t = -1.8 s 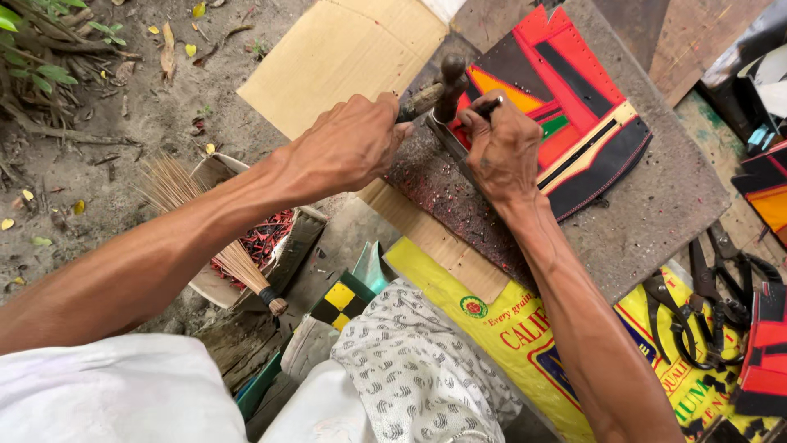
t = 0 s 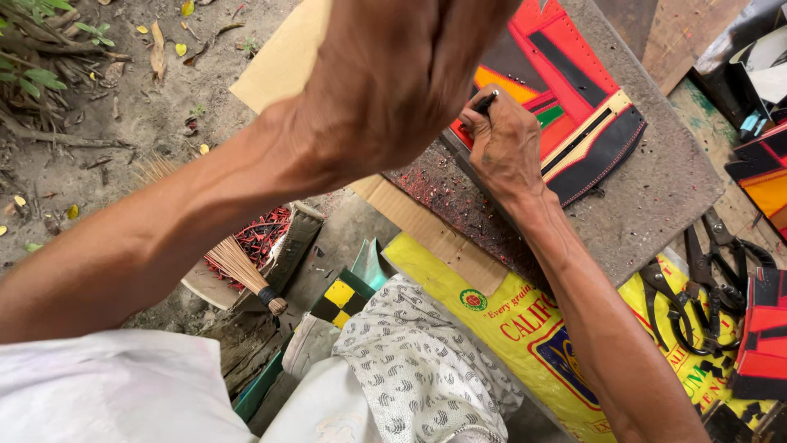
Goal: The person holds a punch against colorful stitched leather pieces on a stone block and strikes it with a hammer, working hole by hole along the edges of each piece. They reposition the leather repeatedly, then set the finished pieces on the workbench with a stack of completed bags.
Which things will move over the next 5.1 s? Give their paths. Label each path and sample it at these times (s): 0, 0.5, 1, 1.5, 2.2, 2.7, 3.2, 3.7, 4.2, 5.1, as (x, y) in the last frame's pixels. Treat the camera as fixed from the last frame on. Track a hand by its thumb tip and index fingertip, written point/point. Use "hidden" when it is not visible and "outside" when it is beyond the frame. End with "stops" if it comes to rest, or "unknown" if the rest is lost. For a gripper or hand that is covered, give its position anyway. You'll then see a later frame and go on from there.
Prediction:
ball-peen hammer with wooden handle: hidden (427, 40) (461, 28) (419, 105) (422, 110) (436, 87) (479, 22) (427, 97) (429, 112) (500, 44)
slim metal hole punch: (482, 105) (481, 109) (479, 109) (483, 111) (501, 120) (494, 118) (489, 116) (485, 119) (510, 126) (496, 125)
right hand: (466, 107)/(475, 110) (464, 110)/(475, 113) (460, 111)/(474, 113) (468, 113)/(477, 110) (490, 116)/(490, 124) (483, 119)/(482, 125) (472, 118)/(480, 121) (475, 123)/(481, 121) (497, 122)/(497, 131) (479, 127)/(487, 131)

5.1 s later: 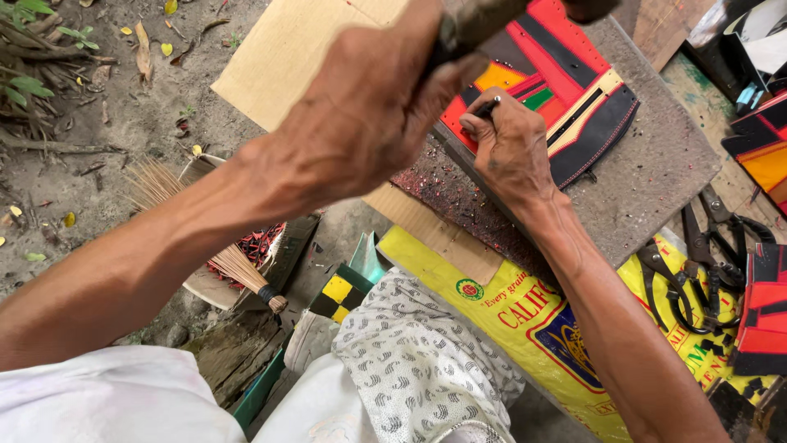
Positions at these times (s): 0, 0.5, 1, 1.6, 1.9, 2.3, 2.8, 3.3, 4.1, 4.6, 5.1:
ball-peen hammer with wooden handle: (480, 22) (454, 9) (420, 106) (421, 105) (421, 106) (485, 91) (481, 84) (440, 79) (427, 117) (428, 118) (487, 110)
slim metal hole punch: (484, 110) (477, 109) (487, 111) (502, 119) (498, 120) (492, 119) (485, 116) (485, 113) (509, 126) (503, 131) (494, 129)
left hand: (453, 77)/(428, 59) (487, 81)/(452, 62) (409, 130)/(375, 129) (407, 132)/(371, 128) (411, 127)/(377, 121) (465, 105)/(439, 93) (475, 98)/(447, 78) (422, 118)/(389, 111) (406, 142)/(380, 135) (404, 144)/(378, 138) (483, 127)/(443, 110)
right hand: (468, 113)/(476, 116) (462, 114)/(475, 112) (473, 110)/(482, 114) (491, 114)/(491, 125) (482, 118)/(486, 125) (473, 119)/(481, 120) (469, 117)/(481, 119) (476, 121)/(483, 118) (498, 122)/(495, 133) (489, 127)/(492, 134) (477, 128)/(488, 125)

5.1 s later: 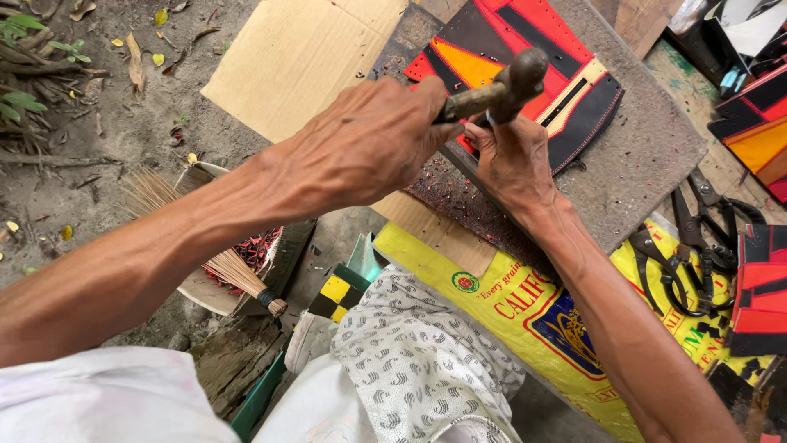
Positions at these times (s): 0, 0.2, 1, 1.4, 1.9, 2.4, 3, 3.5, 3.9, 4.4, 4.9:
ball-peen hammer with wooden handle: (471, 102) (511, 30) (456, 11) (423, 112) (423, 116) (423, 117) (491, 91) (515, 45) (451, 96) (425, 121) (426, 120)
slim metal hole punch: (482, 123) (485, 122) (477, 120) (486, 120) (508, 128) (505, 131) (497, 125) (488, 127) (485, 126) (516, 135) (511, 136)
left hand: (468, 119)/(428, 104) (498, 79)/(464, 63) (482, 78)/(464, 55) (420, 129)/(388, 125) (413, 140)/(380, 137) (413, 142)/(380, 139) (485, 115)/(448, 97) (494, 94)/(454, 84) (431, 130)/(397, 127) (412, 141)/(382, 142) (415, 144)/(382, 142)
right hand: (466, 123)/(476, 120) (471, 123)/(479, 123) (464, 124)/(475, 119) (473, 120)/(479, 121) (496, 122)/(496, 130) (489, 126)/(492, 133) (479, 126)/(487, 127) (472, 128)/(484, 131) (472, 132)/(478, 117) (503, 125)/(503, 135) (499, 131)/(500, 139)

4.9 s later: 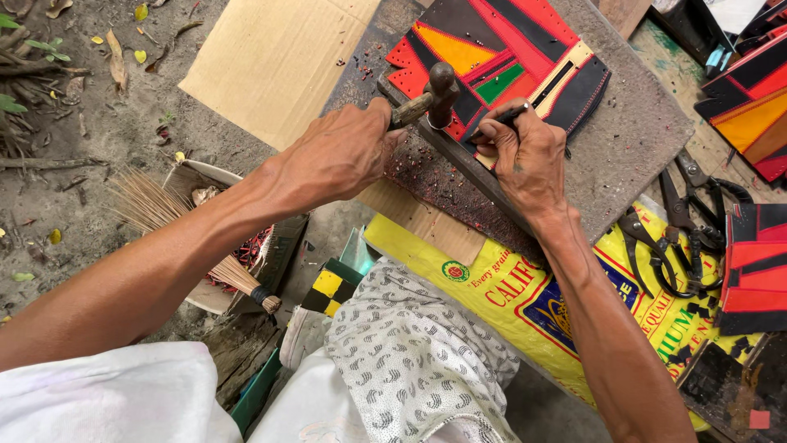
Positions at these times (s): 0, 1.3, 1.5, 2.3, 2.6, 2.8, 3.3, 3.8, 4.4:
ball-peen hammer with wooden handle: (411, 110) (528, 7) (491, 91) (426, 110) (426, 111) (426, 112) (491, 71) (495, 102) (554, 16)
slim metal hole punch: (498, 123) (487, 123) (481, 120) (504, 127) (504, 130) (501, 132) (499, 128) (491, 127) (493, 124)
left hand: (401, 134)/(368, 133) (540, 98)/(487, 84) (473, 117)/(436, 107) (413, 133)/(380, 133) (414, 135)/(381, 131) (413, 138)/(381, 132) (464, 121)/(422, 110) (490, 124)/(447, 112) (532, 58)/(523, 40)
right hand: (486, 118)/(487, 127) (475, 124)/(481, 127) (469, 123)/(481, 123) (497, 120)/(492, 130) (496, 125)/(492, 135) (492, 127)/(490, 136) (482, 128)/(486, 133) (478, 131)/(485, 132) (483, 124)/(483, 129)

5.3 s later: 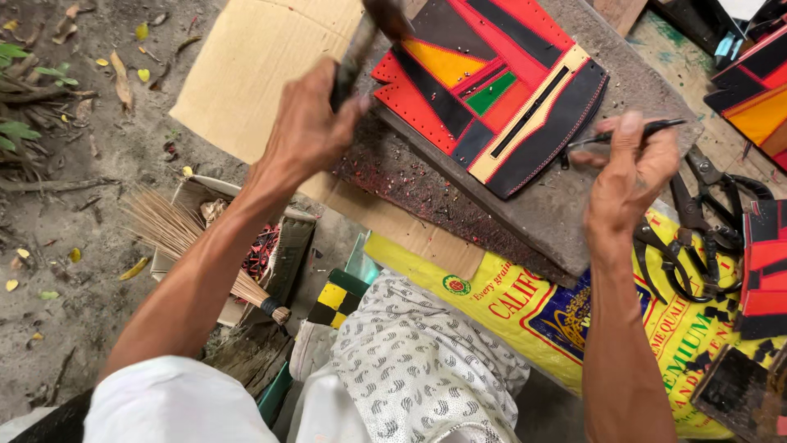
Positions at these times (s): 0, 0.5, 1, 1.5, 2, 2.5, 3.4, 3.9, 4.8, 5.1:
ball-peen hammer with wooden handle: (355, 59) (326, 63) (342, 38) (334, 39) (334, 44) (343, 39) (345, 36) (328, 19) (431, 83) (443, 63)
slim metal hole punch: (627, 133) (595, 92) (528, 124) (544, 154) (537, 164) (499, 127) (475, 125) (458, 120) (452, 114) (452, 112)
red, black and orange patchwork leather piece: (492, 79) (446, 53) (457, 53) (457, 55) (456, 54) (454, 50) (450, 50) (428, 62) stops
left hand: (368, 105)/(342, 107) (368, 47)/(332, 27) (380, 53)/(348, 40) (372, 55)/(341, 43) (372, 54)/(341, 39) (380, 48)/(344, 39) (384, 47)/(354, 23) (363, 29)/(337, 18) (424, 126)/(384, 114) (430, 111)/(386, 102)
right hand: (635, 107)/(619, 117) (589, 76)/(579, 85) (552, 104)/(534, 106) (549, 145)/(539, 151) (530, 161)/(533, 161) (490, 125)/(497, 125) (460, 124)/(465, 127) (443, 122)/(452, 121) (441, 123)/(448, 115) (440, 119)/(449, 115)

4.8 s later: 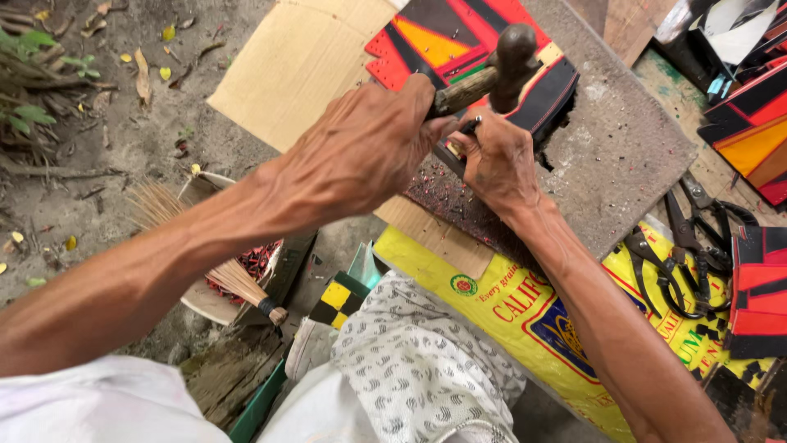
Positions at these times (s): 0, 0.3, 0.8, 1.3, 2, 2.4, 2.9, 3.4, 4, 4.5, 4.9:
ball-peen hammer with wooden handle: (461, 92) (478, 72) (422, 109) (420, 122) (421, 125) (419, 123) (477, 95) (458, 114) (426, 46) (422, 131) (421, 129)
slim metal hole punch: (467, 128) (467, 127) (472, 129) (503, 135) (493, 136) (488, 135) (483, 134) (475, 138) (471, 135) (489, 130) (498, 140)
left hand: (452, 129)/(415, 117) (463, 113)/(422, 103) (413, 138)/(381, 138) (409, 151)/(378, 145) (409, 150)/(378, 145) (403, 147)/(375, 143) (460, 129)/(426, 116) (453, 134)/(422, 120) (465, 82)/(446, 72) (408, 153)/(379, 151) (401, 156)/(376, 151)
right hand: (457, 136)/(463, 129) (456, 133)/(465, 129) (459, 129)/(469, 129) (489, 135)/(484, 142) (480, 133)/(479, 140) (479, 137)/(475, 139) (468, 137)/(475, 136) (466, 139)/(474, 137) (462, 140)/(469, 135) (475, 133)/(479, 137) (490, 139)/(485, 142)

